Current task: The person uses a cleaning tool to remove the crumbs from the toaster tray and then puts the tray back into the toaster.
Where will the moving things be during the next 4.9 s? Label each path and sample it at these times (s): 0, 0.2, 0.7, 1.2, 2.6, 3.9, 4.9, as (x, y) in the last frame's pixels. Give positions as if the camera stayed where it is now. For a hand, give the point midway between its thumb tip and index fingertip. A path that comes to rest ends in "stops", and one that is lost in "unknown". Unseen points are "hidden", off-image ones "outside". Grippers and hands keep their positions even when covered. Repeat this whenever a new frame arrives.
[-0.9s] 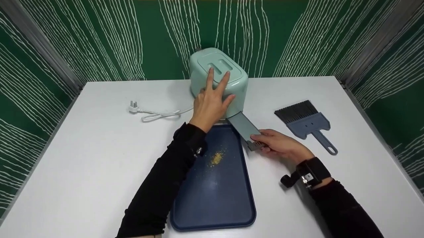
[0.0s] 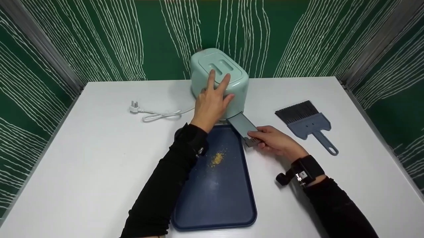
gray metal crumb tray: (244, 128) (244, 128) (243, 126) (243, 125) (239, 122) (237, 120) (235, 119)
right hand: (258, 134) (258, 133) (257, 131) (256, 129) (251, 122) (247, 120) (247, 119)

